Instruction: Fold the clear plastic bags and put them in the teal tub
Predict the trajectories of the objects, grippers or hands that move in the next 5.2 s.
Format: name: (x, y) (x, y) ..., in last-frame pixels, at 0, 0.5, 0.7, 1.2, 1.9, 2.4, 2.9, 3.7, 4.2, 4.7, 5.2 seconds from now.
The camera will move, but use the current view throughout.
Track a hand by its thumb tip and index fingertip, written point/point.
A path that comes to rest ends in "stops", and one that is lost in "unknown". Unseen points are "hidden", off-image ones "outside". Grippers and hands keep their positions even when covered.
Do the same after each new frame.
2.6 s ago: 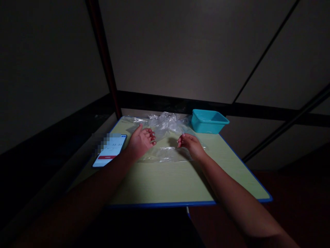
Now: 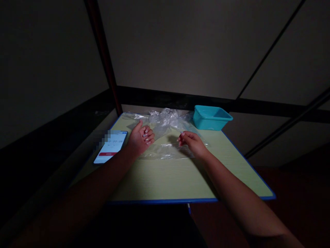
left hand: (142, 120)/(144, 131) (145, 121)/(146, 133) (145, 121)/(146, 133) (147, 122)/(147, 133) (148, 122)/(148, 133) (149, 123)/(150, 133) (149, 122)/(150, 133) (150, 123)/(155, 126) (159, 132)/(159, 130) (159, 131)/(157, 129) (152, 125)/(154, 130)
right hand: (180, 133)/(178, 140) (181, 133)/(179, 141) (180, 134)/(178, 141) (179, 134)/(177, 142) (179, 134)/(178, 142) (179, 134)/(178, 142) (179, 135)/(177, 142) (180, 134)/(182, 136) (181, 135)/(183, 130) (182, 136)/(186, 134) (184, 135)/(187, 132)

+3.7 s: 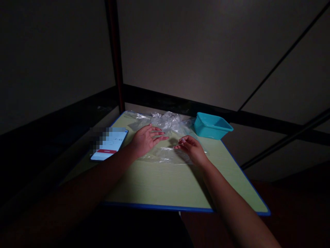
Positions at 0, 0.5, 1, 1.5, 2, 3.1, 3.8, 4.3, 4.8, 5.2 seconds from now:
left hand: (153, 125)/(158, 129) (161, 135)/(160, 133) (160, 134)/(159, 132) (154, 127)/(156, 132) (168, 150)/(169, 142) (162, 137)/(163, 132) (179, 164)/(177, 147) (172, 159)/(167, 145) (166, 151)/(168, 137) (166, 159)/(172, 148)
right hand: (182, 140)/(183, 141) (183, 140)/(185, 136) (183, 142)/(187, 140) (185, 141)/(188, 138) (173, 150)/(171, 140) (178, 150)/(179, 138) (172, 154)/(170, 142) (171, 154)/(170, 142) (181, 144)/(180, 137) (186, 146)/(184, 147)

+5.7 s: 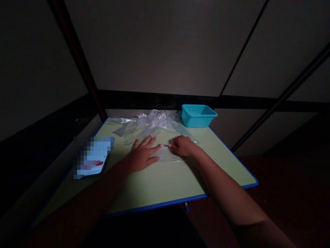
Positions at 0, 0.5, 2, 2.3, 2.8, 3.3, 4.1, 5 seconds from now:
clear plastic bag: (164, 154) (164, 154) (159, 151) (157, 152) (159, 152) (164, 154) stops
left hand: (158, 158)/(161, 146) (157, 160)/(160, 148) (160, 160)/(160, 159) (162, 163)/(163, 160) (162, 162)/(163, 160) (161, 163)/(165, 154) (160, 156)/(164, 147) (161, 156)/(164, 139)
right hand: (169, 145)/(174, 147) (174, 147)/(179, 149) (172, 138)/(173, 132) (171, 135)/(171, 131) (172, 133)/(172, 135) (175, 133)/(177, 140) (175, 148)/(177, 147) (174, 138)/(179, 146)

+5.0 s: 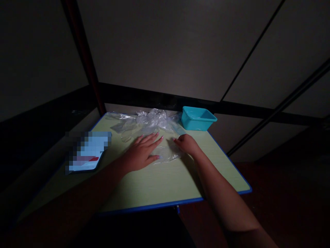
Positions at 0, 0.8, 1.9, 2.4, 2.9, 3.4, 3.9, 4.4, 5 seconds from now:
clear plastic bag: (164, 153) (165, 153) (167, 153) (167, 151) (169, 152) (167, 152) (166, 153) (161, 151) (155, 153)
left hand: (158, 156)/(163, 139) (163, 169)/(164, 157) (164, 169)/(167, 158) (164, 170)/(166, 159) (164, 170)/(167, 160) (164, 170)/(167, 159) (163, 166)/(166, 156) (155, 159)/(155, 156) (141, 126)/(144, 138)
right hand: (173, 139)/(177, 147) (176, 143)/(179, 146) (176, 143)/(178, 144) (174, 140)/(175, 144) (168, 138)/(173, 143) (165, 139)/(170, 144) (166, 138)/(172, 143) (170, 136)/(173, 145) (179, 146)/(181, 151)

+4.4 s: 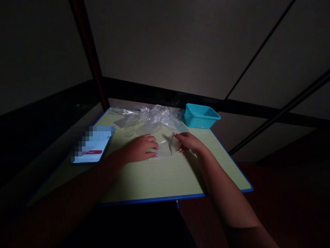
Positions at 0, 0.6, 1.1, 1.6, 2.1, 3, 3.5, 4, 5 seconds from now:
clear plastic bag: (163, 147) (156, 149) (166, 148) (169, 148) (169, 145) (166, 145) (164, 146) (163, 146) (151, 147)
left hand: (157, 154)/(157, 152) (144, 122)/(147, 134) (162, 156)/(164, 152) (163, 161)/(165, 156) (163, 161)/(166, 156) (163, 162)/(166, 155) (163, 163)/(166, 155) (163, 162)/(166, 155) (152, 127)/(156, 137)
right hand: (172, 133)/(175, 141) (181, 143)/(183, 148) (183, 143)/(183, 146) (181, 139)/(182, 143) (177, 133)/(181, 137) (168, 135)/(170, 138) (165, 136)/(168, 138) (165, 137)/(168, 138) (161, 137)/(158, 143)

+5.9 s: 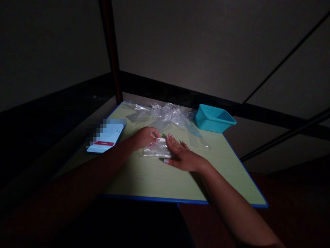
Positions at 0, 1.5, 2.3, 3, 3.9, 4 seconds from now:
right hand: (165, 163)/(165, 137) (164, 159)/(165, 134) (163, 160)/(161, 140) (173, 137)/(167, 129) (168, 142)/(169, 145) (169, 142)/(170, 145)

